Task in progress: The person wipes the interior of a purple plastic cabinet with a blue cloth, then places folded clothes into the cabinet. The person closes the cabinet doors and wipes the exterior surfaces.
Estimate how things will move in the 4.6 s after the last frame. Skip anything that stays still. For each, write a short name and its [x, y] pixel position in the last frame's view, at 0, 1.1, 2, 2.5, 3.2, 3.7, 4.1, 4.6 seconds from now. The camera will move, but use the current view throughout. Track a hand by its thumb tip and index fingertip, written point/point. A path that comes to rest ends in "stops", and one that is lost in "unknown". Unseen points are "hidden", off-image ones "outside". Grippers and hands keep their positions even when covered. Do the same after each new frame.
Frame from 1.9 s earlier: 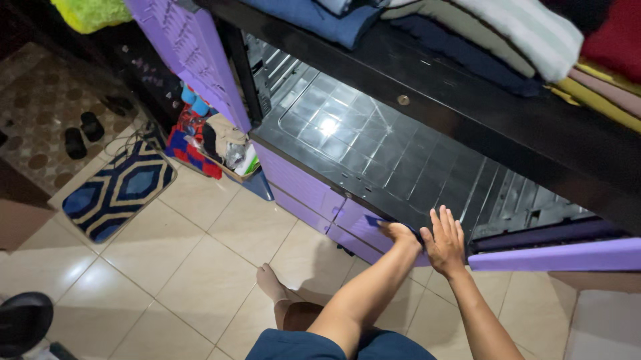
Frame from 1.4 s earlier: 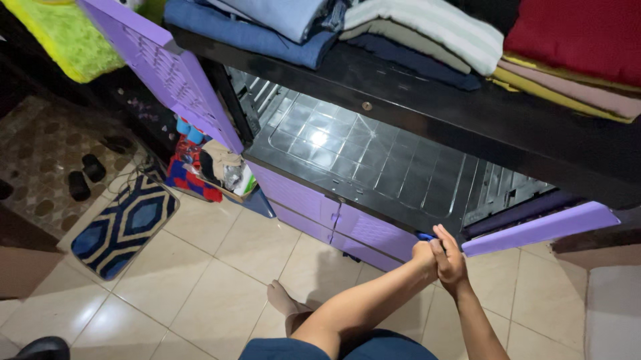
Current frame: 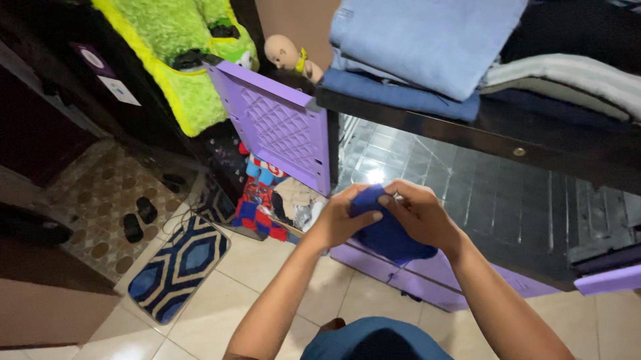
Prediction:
blue cloth: [386, 228] [274, 87] [261, 90] stops
stack of folded blue jeans: [421, 48] [421, 48] [424, 36] [412, 49] [405, 88] [394, 209] [393, 236] [397, 184]
left hand: [378, 217]/[376, 192] [279, 54]/[274, 40] outside/[365, 16] [356, 16]/[357, 33] [341, 79]/[348, 78] [328, 242]/[309, 205] [347, 250]/[331, 223] [365, 188]/[352, 176]
right hand: [385, 200]/[382, 201] [277, 86]/[285, 71] [489, 58]/[479, 90] [470, 60]/[451, 74] [462, 104]/[461, 104] [465, 249]/[465, 215] [443, 260]/[442, 233] [432, 205]/[434, 196]

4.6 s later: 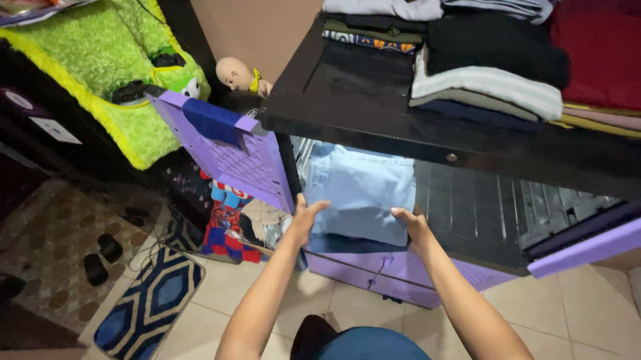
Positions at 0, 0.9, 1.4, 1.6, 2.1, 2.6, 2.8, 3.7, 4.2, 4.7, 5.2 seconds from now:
stack of folded blue jeans: [359, 195] [350, 181] hidden hidden hidden hidden hidden [351, 168] stops
clothes stack with red patterned top: [379, 15] [379, 15] [379, 15] [379, 15] [379, 15] [379, 15] outside [371, 1] [352, 18] [361, 22] [347, 72]
left hand: [328, 204]/[315, 192] [351, 185]/[358, 169] [383, 165]/[377, 154] [389, 180]/[382, 166] [349, 175]/[367, 156] outside outside/[328, 6] outside/[315, 25] outside/[294, 47] [329, 5]/[328, 12] [302, 78]/[294, 45]
right hand: [395, 213]/[396, 202] [379, 172]/[389, 167] [410, 217]/[419, 215] [417, 213]/[423, 208] [405, 89]/[401, 65] [387, 2]/[431, 25] [399, 4]/[434, 20] [374, 43]/[398, 59] [410, 40]/[397, 60] [394, 30]/[391, 34] [398, 118]/[407, 86]

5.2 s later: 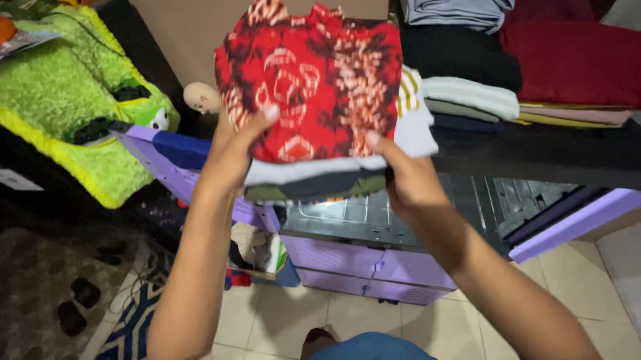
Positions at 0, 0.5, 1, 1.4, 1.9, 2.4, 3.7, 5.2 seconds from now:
clothes stack with red patterned top: [316, 100] [376, 255] [412, 226] [427, 203] [422, 210] [427, 211] hidden hidden
left hand: [272, 112]/[260, 78] [354, 287]/[309, 243] [394, 243]/[367, 215] [407, 195]/[391, 185] [399, 193]/[390, 197] [434, 206]/[425, 205] [438, 157]/[434, 163] [614, 109]/[567, 112]
right hand: [372, 139]/[375, 106] [429, 279]/[422, 247] [444, 250]/[446, 230] [452, 213]/[456, 201] [445, 221]/[450, 219] [452, 245]/[470, 230] [457, 245]/[473, 226] outside/[636, 87]

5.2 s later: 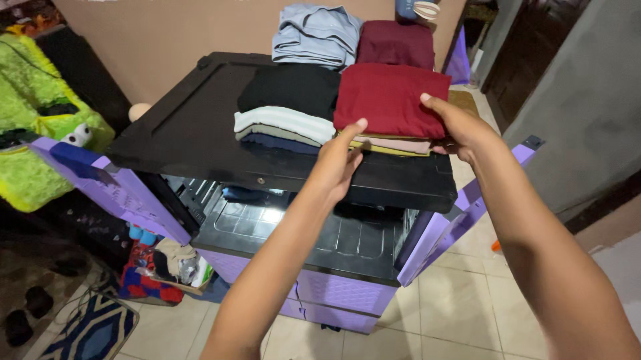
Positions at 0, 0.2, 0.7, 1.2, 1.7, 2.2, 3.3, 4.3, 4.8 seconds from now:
clothes stack with plain red top: [393, 103] [388, 102] [412, 113] [332, 258] [308, 282] [346, 236] [321, 213] stops
clothes stack with black top and striped layer: [288, 103] [288, 103] [288, 103] [288, 103] [288, 103] [288, 103] [288, 103] [291, 101] [241, 110]
left hand: [364, 126]/[361, 130] [362, 112]/[361, 118] [338, 133]/[362, 135] [248, 235]/[305, 244] [282, 285]/[293, 285] [330, 233]/[334, 233] [225, 226]/[239, 205] [238, 72]/[260, 95] [176, 95]/[214, 100]
right hand: [425, 96]/[422, 110] [415, 95]/[414, 110] [447, 127]/[435, 104] [381, 284]/[381, 252] [345, 297]/[344, 285] [363, 246]/[379, 236] [275, 239]/[275, 224] [317, 86]/[324, 100] [256, 110]/[271, 105]

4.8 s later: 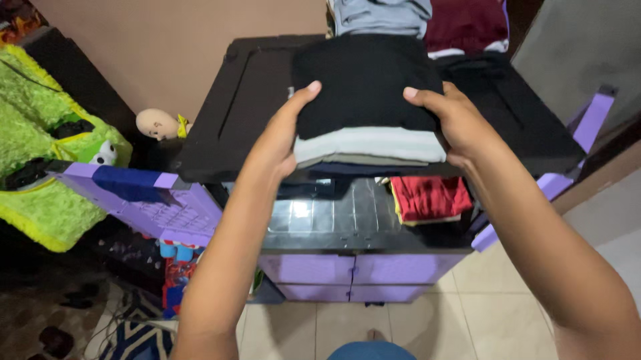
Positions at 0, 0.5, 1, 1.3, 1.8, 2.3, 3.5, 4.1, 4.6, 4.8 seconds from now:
clothes stack with black top and striped layer: [367, 100] [327, 250] [352, 230] [357, 211] [356, 214] [358, 204] stops
clothes stack with pale grey-blue top: [381, 17] [381, 17] [381, 17] [381, 17] [381, 17] [381, 17] [381, 17] [375, 25] [354, 46] [335, 62]
left hand: [315, 90]/[328, 92] [285, 275]/[272, 231] [327, 237]/[320, 227] [340, 209]/[335, 202] [343, 199]/[335, 193] [359, 227]/[329, 201] [311, 36]/[301, 55] outside/[359, 27] [314, 16]/[336, 50] [294, 32]/[320, 61]
right hand: [410, 96]/[405, 89] [372, 264]/[373, 225] [376, 236]/[380, 218] [375, 209]/[383, 194] [353, 235]/[360, 204] [358, 247]/[361, 215] [417, 41]/[414, 51] [417, 20]/[409, 44] [422, 32]/[386, 71] [397, 37]/[351, 77]

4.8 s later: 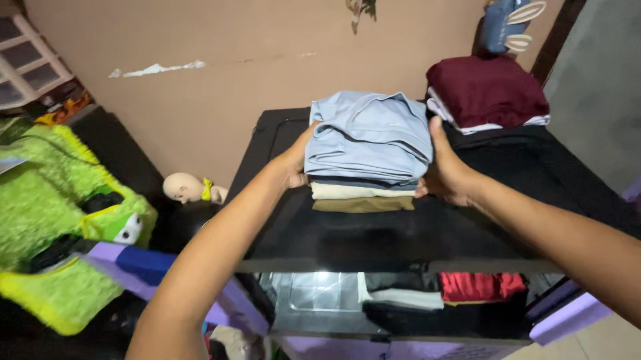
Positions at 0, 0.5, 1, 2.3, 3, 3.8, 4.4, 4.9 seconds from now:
clothes stack with pale grey-blue top: [368, 145] [308, 200] [298, 352] [304, 297] [291, 286] [292, 297] stops
clothes stack with maroon top: [488, 98] [488, 98] [488, 98] [488, 98] [488, 98] [488, 98] [488, 98] [480, 115]
left hand: [325, 117]/[350, 141] [243, 178]/[287, 180] outside/[215, 304] [277, 280]/[289, 281] [291, 291]/[295, 288] outside/[331, 320] [453, 113]/[429, 134] [465, 111]/[443, 123]
right hand: [433, 121]/[385, 159] [382, 178]/[344, 175] [377, 345]/[365, 326] [337, 284]/[326, 291] [324, 274]/[310, 280] [472, 307]/[460, 269] [537, 115]/[535, 130] [518, 101]/[511, 115]

